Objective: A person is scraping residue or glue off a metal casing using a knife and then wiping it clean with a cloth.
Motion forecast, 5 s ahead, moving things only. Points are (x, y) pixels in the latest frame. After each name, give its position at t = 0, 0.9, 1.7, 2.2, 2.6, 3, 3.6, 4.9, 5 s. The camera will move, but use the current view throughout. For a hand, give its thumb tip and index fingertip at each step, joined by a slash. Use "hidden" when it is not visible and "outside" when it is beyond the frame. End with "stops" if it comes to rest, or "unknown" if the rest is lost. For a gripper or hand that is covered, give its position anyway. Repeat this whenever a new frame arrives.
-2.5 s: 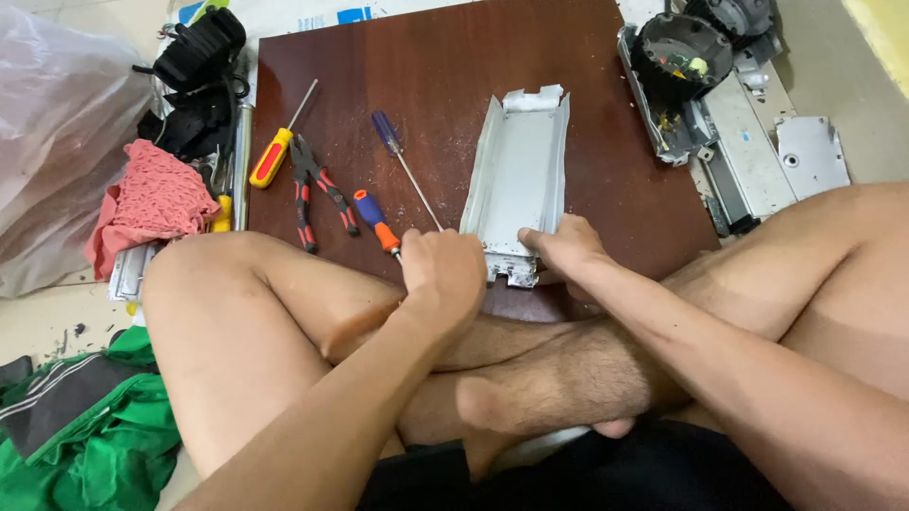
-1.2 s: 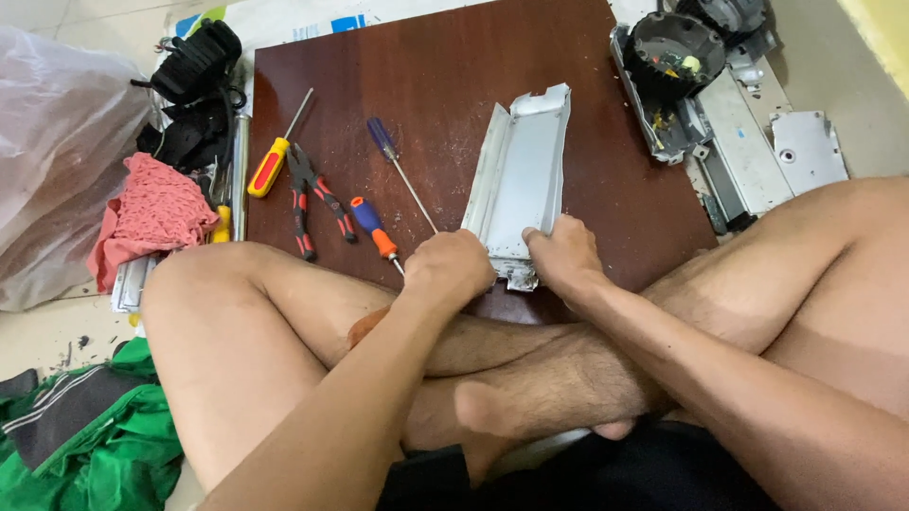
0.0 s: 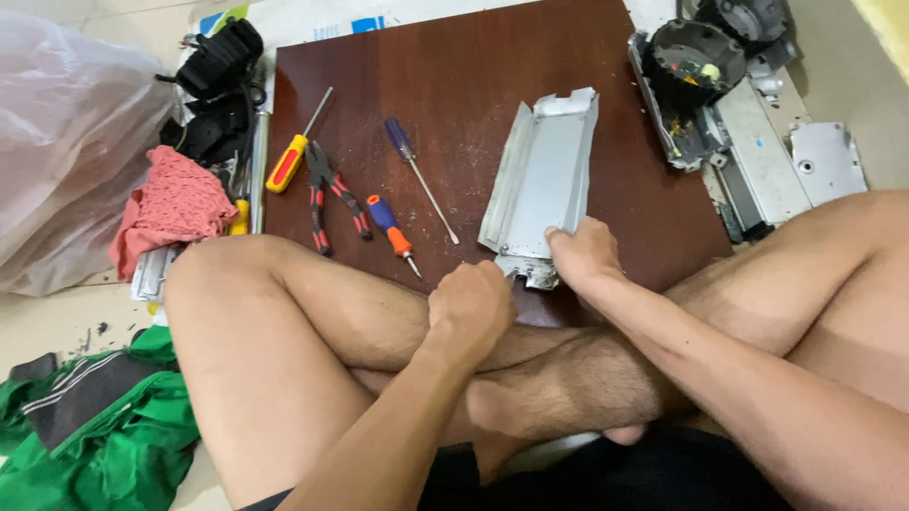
white metal casing: (544, 185) (561, 193) (592, 231) stops
wooden-handled knife: (497, 282) (420, 355) (382, 268) (400, 293) (398, 292) (392, 277) (386, 259) (405, 298) (399, 289)
left hand: (484, 292)/(484, 302) (459, 243)/(462, 249) (445, 237)/(446, 242) (455, 245)/(455, 257) (454, 249)/(457, 263) (449, 246)/(452, 253) (449, 249)/(452, 251) (456, 253)/(459, 265) (452, 246)/(452, 257)
right hand: (550, 234)/(570, 236) (537, 245)/(523, 266) (502, 289)/(531, 180) (497, 280)/(535, 188) stops

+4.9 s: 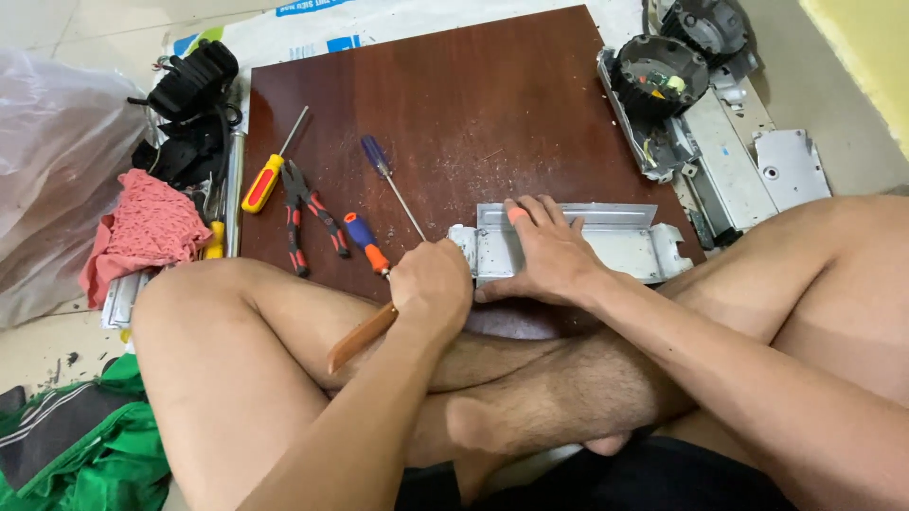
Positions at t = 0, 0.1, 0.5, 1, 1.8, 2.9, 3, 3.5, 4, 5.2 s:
wooden-handled knife: (388, 315) (381, 306) (383, 309) (366, 296) (373, 264) (355, 292) (355, 296) (361, 304) (366, 308) (363, 296)
left hand: (437, 268)/(442, 280) (433, 261)/(434, 272) (438, 263)/(439, 273) (421, 257)/(424, 270) (430, 243)/(434, 252) (419, 272)/(421, 278) (421, 275)/(423, 276) (427, 270)/(428, 278) (429, 275)/(432, 282) (427, 269)/(429, 274)

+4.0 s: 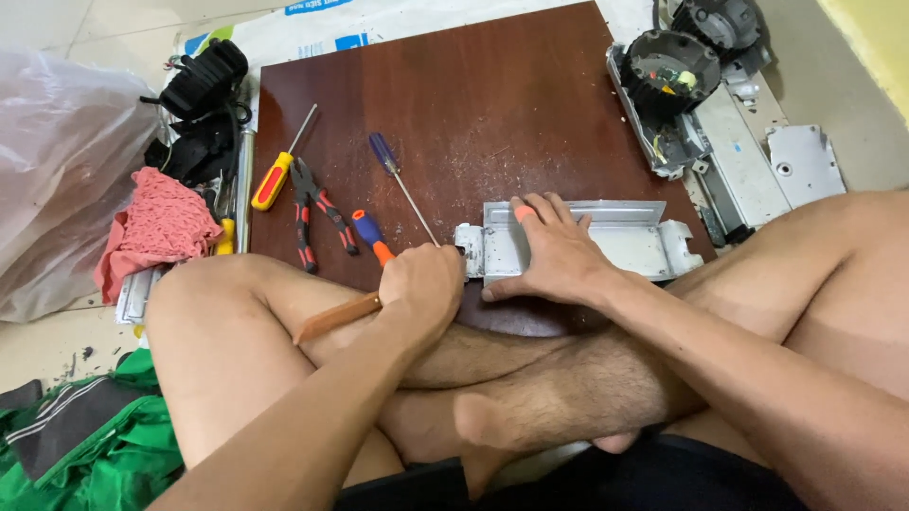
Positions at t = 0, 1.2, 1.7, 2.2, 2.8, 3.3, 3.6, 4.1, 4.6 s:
white metal casing: (579, 241) (581, 241) (582, 241) (583, 242) (582, 238) (568, 235) (518, 166) (483, 248) (471, 238)
wooden-handled knife: (374, 304) (370, 291) (374, 286) (377, 285) (393, 294) (383, 301) (391, 285) (431, 264) (471, 237)
left hand: (436, 271)/(439, 278) (434, 265)/(436, 271) (434, 268)/(435, 269) (437, 270)/(440, 273) (453, 272)/(458, 283) (456, 255)/(452, 262) (477, 225)/(463, 238) (512, 248)/(505, 251) (539, 233)/(531, 242)
right hand: (482, 297)/(516, 202) (483, 297)/(519, 201) (483, 297)/(520, 201) (483, 298)/(519, 202) (481, 292)/(519, 197) (537, 167)/(542, 161) (578, 175)/(586, 174) (590, 240)/(606, 233) (579, 275)/(574, 208)

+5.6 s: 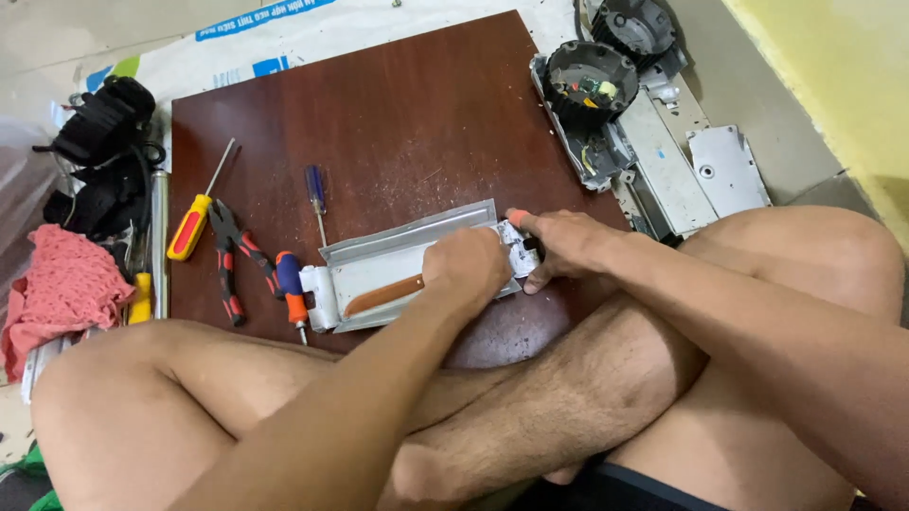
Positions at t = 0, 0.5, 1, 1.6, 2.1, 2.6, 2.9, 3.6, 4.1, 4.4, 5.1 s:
wooden-handled knife: (419, 284) (428, 305) (427, 306) (429, 297) (430, 303) (427, 283) (428, 278) (414, 273) (405, 283) (413, 304) (413, 304)
blue and orange screwdriver: (293, 292) (293, 292) (293, 292) (293, 292) (293, 292) (293, 292) (293, 292) (293, 292) (293, 292) (264, 268) (252, 243)
left hand: (490, 259)/(482, 269) (500, 245)/(483, 261) (501, 251)/(489, 264) (499, 259)/(489, 267) (500, 247)/(485, 261) (485, 252)/(486, 256) (488, 250)/(489, 250) (474, 249)/(475, 254) (488, 270)/(479, 271) (338, 241)/(336, 227) (275, 267)/(247, 255)
right hand: (529, 301)/(521, 240) (524, 293)/(519, 235) (521, 294)/(518, 237) (522, 295)/(516, 233) (519, 290)/(516, 232) (519, 296)/(515, 238) (521, 291)/(513, 230) (527, 293)/(515, 223) (521, 293)/(511, 223) (521, 289)/(509, 213) (521, 300)/(518, 220)

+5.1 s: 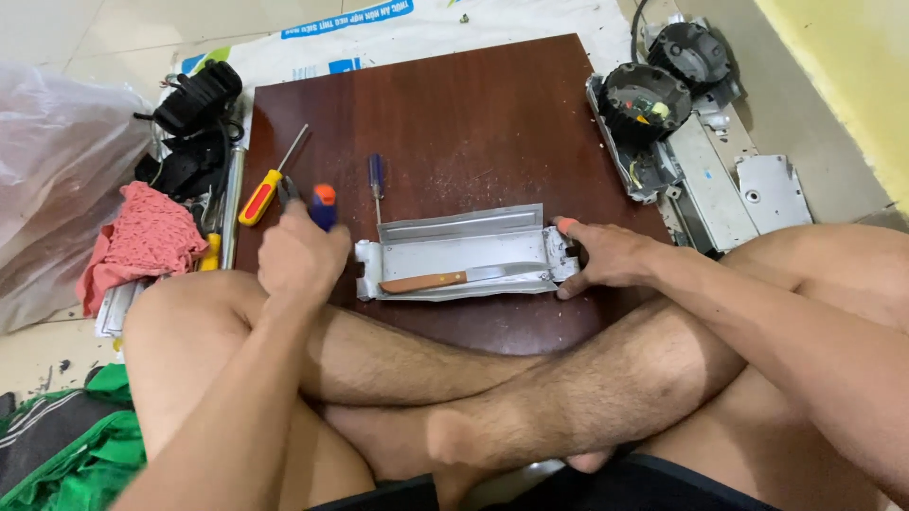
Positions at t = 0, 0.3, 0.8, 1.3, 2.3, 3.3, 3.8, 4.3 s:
blue and orange screwdriver: (324, 207) (492, 250) (518, 263) (540, 275) (549, 276) stops
left hand: (334, 236)/(310, 224) (519, 257)/(511, 255) (548, 293)/(548, 278) (544, 304)/(548, 282) (559, 306)/(553, 289) (549, 304)/(550, 286) (551, 307)/(550, 284) (550, 312)/(552, 292)
right hand: (557, 297)/(559, 224) (558, 296)/(556, 222) (561, 297)/(555, 228) (563, 291)/(558, 232) (568, 276)/(565, 246) (551, 271)/(561, 250) (567, 264)/(560, 251) (557, 271)/(555, 242)

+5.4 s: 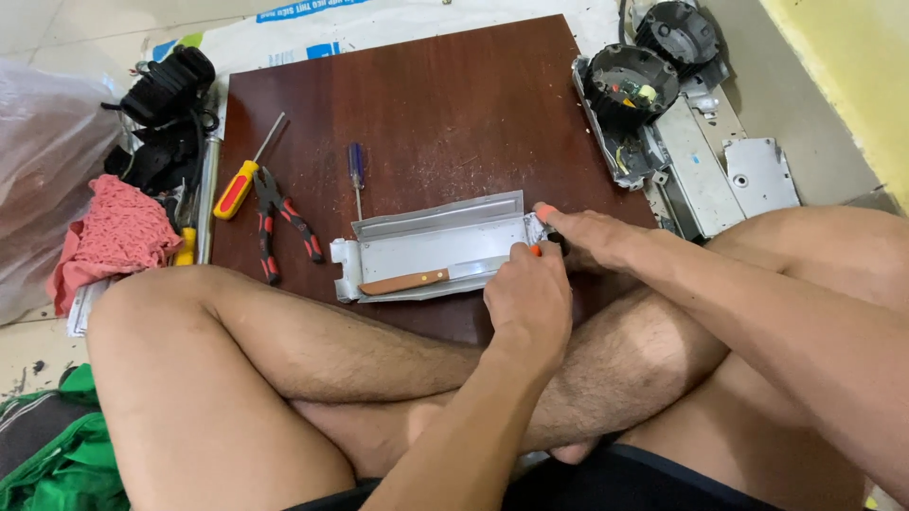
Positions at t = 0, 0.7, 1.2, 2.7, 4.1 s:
left hand: (543, 280)/(537, 260) (543, 272)/(539, 252) (537, 278)/(535, 266) (537, 266)/(536, 252) (527, 254)/(530, 242)
right hand: (517, 211)/(540, 243) (548, 204)/(542, 243) (537, 217)/(555, 250) (550, 270)/(542, 203) (543, 276)/(539, 200)

